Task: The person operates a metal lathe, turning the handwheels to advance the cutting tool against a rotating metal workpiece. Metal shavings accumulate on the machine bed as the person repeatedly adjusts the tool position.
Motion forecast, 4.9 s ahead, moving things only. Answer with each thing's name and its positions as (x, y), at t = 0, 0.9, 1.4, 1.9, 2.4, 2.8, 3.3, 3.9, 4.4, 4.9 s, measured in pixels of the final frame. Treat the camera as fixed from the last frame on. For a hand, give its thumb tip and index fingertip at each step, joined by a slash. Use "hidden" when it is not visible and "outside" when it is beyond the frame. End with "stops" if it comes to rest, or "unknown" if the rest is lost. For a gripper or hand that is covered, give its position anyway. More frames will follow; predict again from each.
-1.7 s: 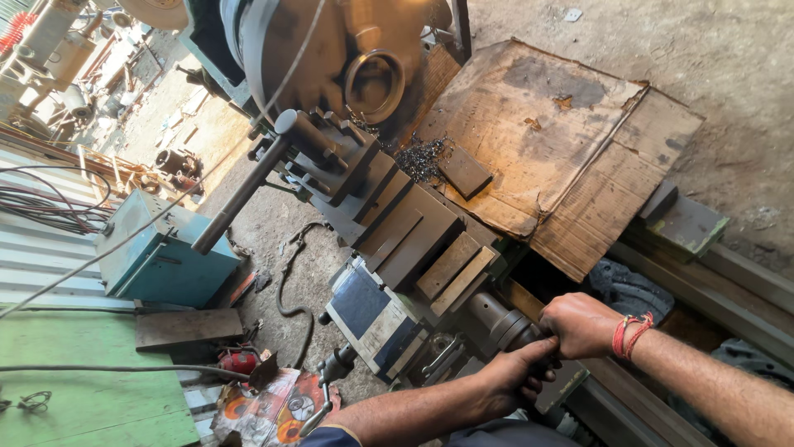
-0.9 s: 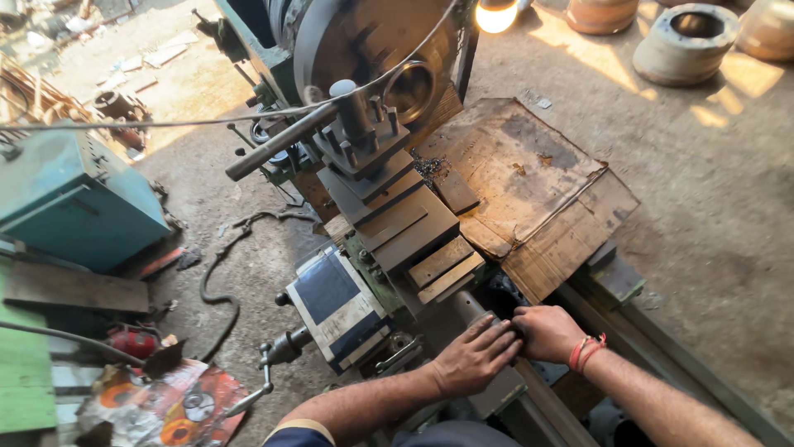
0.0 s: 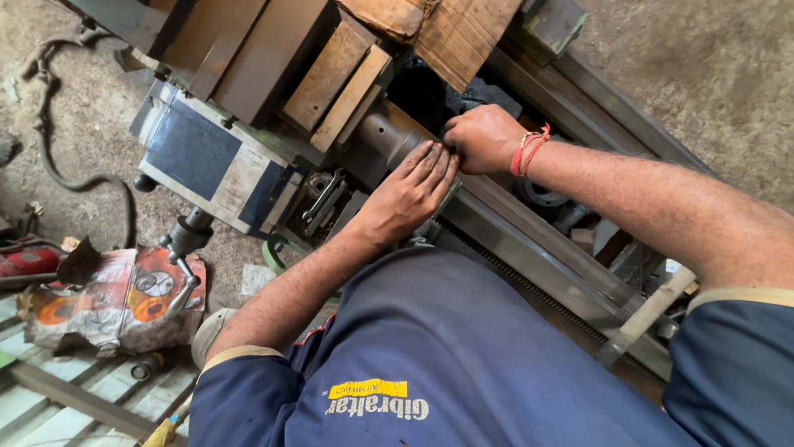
right hand: (459, 158)/(461, 151) (461, 158)/(459, 148) (460, 161)/(460, 152) (459, 160)/(458, 151) (458, 160)/(456, 153) (457, 160)/(453, 152) (453, 161)/(449, 156) (453, 163)/(446, 158) stops

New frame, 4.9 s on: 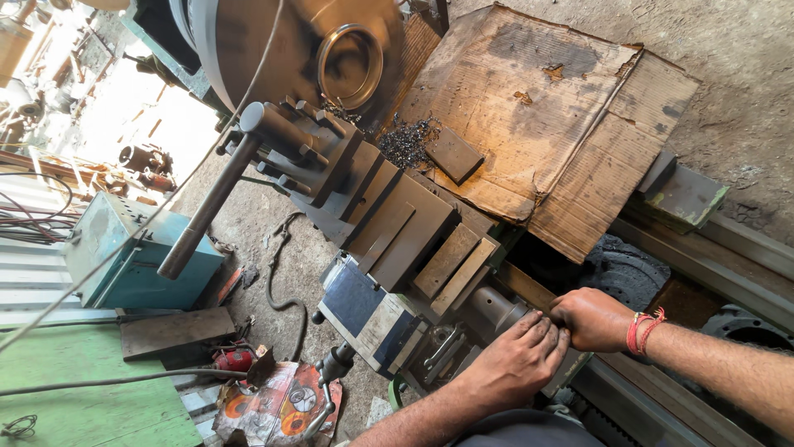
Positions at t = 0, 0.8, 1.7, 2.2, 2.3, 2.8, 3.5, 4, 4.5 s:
left hand: (549, 360)/(563, 329) (546, 361)/(560, 329) (545, 362)/(560, 330) (545, 363)/(559, 331) (545, 363)/(559, 331) (542, 365)/(559, 334) (531, 371)/(553, 336) (530, 378)/(543, 347) (528, 376)/(551, 335)
right hand: (568, 334)/(559, 328) (563, 335)/(556, 330) (561, 336)/(553, 331) (560, 337)/(552, 332) (560, 337)/(551, 332) (557, 339)/(544, 332) (556, 340)/(542, 330) (557, 346)/(545, 339) (558, 337)/(549, 333)

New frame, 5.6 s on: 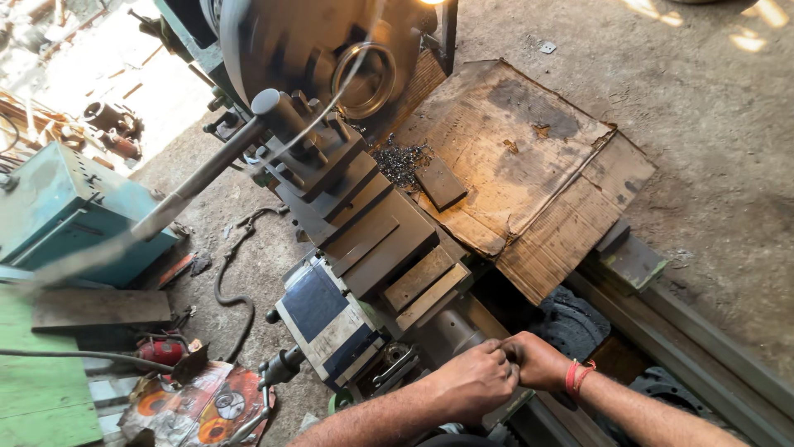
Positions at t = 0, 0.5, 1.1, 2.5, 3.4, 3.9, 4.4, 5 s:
lathe compound slide handwheel: (509, 354) (507, 352) (515, 344) (504, 358) (492, 371) stops
left hand: (479, 405)/(503, 368) (470, 404)/(494, 375) (483, 392)/(488, 384) (469, 415)/(484, 390) (516, 392)/(505, 396) (525, 388)/(498, 400) stops
right hand: (507, 373)/(500, 364) (500, 372)/(496, 366) (510, 368)/(511, 364) (498, 380)/(496, 375) (495, 386)/(491, 379) (491, 389)/(500, 380) (491, 389)/(503, 379) (489, 391)/(493, 386)

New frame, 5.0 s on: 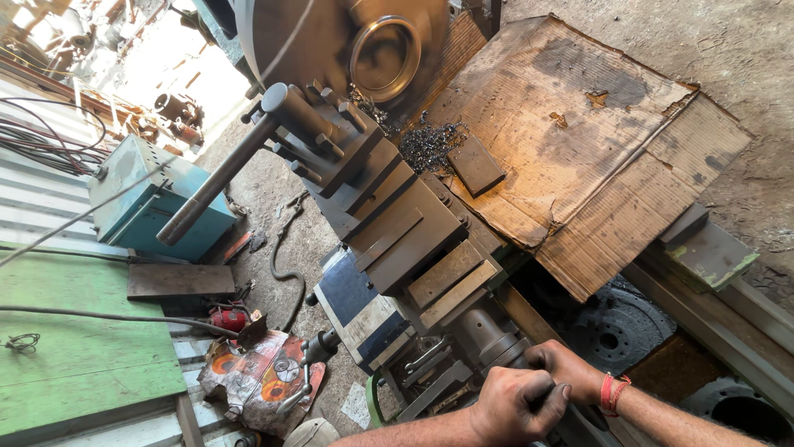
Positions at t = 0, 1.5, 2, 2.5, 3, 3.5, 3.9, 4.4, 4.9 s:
left hand: (568, 393)/(538, 405) (569, 389)/(537, 403) (567, 390)/(537, 403) (566, 385)/(537, 397) (566, 386)/(539, 398) (566, 378)/(543, 390) (565, 377)/(540, 391) (566, 380)/(542, 392) (567, 370)/(542, 386)
right hand: (533, 389)/(538, 383) (528, 389)/(530, 385) (527, 389)/(529, 384) (516, 384)/(517, 379) (514, 388)/(519, 387) (526, 367)/(519, 365) (527, 362)/(515, 365) (529, 367)/(521, 368) (538, 347)/(522, 353)

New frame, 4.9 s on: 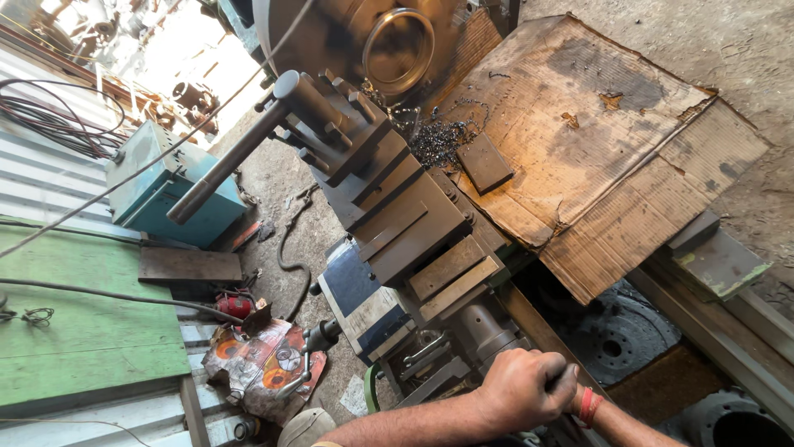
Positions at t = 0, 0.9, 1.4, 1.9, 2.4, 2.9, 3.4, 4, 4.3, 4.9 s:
lathe compound slide handwheel: (527, 358) (527, 355) (526, 352) (525, 355) (527, 350) (532, 350) (536, 349) (536, 349) (537, 348) (542, 345)
left hand: (575, 373)/(549, 387) (579, 375)/(551, 391) (580, 369)/(555, 382) (581, 376)/(553, 390) (587, 369)/(562, 383) (588, 370)/(567, 383) (595, 370)/(569, 381) (602, 368)/(571, 382) (604, 367)/(572, 381) (607, 366)/(580, 379)
right hand: (545, 351)/(529, 355) (559, 348)/(545, 355) (552, 346)/(539, 353) (549, 344)/(536, 350) (543, 344)/(531, 348) (544, 339)/(532, 341) stops

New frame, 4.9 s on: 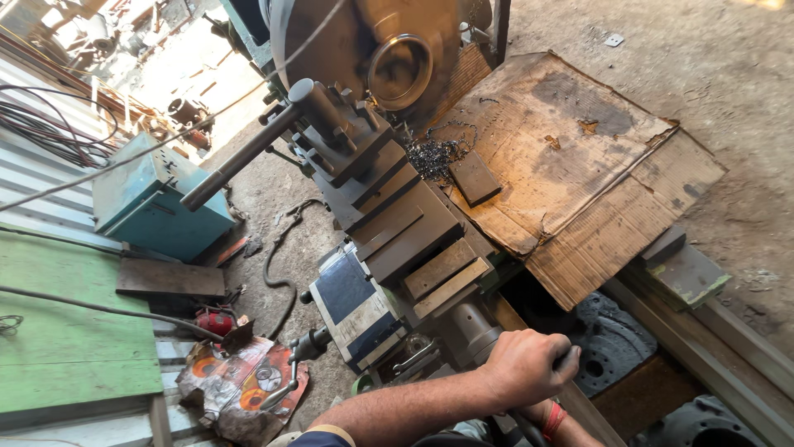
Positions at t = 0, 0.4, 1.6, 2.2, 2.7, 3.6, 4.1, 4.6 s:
lathe compound slide handwheel: (519, 349) (522, 376) (521, 365) (525, 378) (518, 380) (506, 367) stops
left hand: (578, 355)/(553, 369) (520, 399)/(514, 391) (537, 377)/(550, 390) (533, 389)/(547, 395) (532, 387)/(535, 399) (530, 376)/(529, 391) (525, 383)/(530, 386) (535, 381)/(540, 387)
right hand: (519, 354)/(508, 347) (533, 399)/(528, 354) (502, 320)/(542, 335) (510, 321)/(544, 349) (503, 326)/(539, 353) (468, 343)/(528, 360) (462, 354)/(521, 357) (468, 355)/(530, 362)

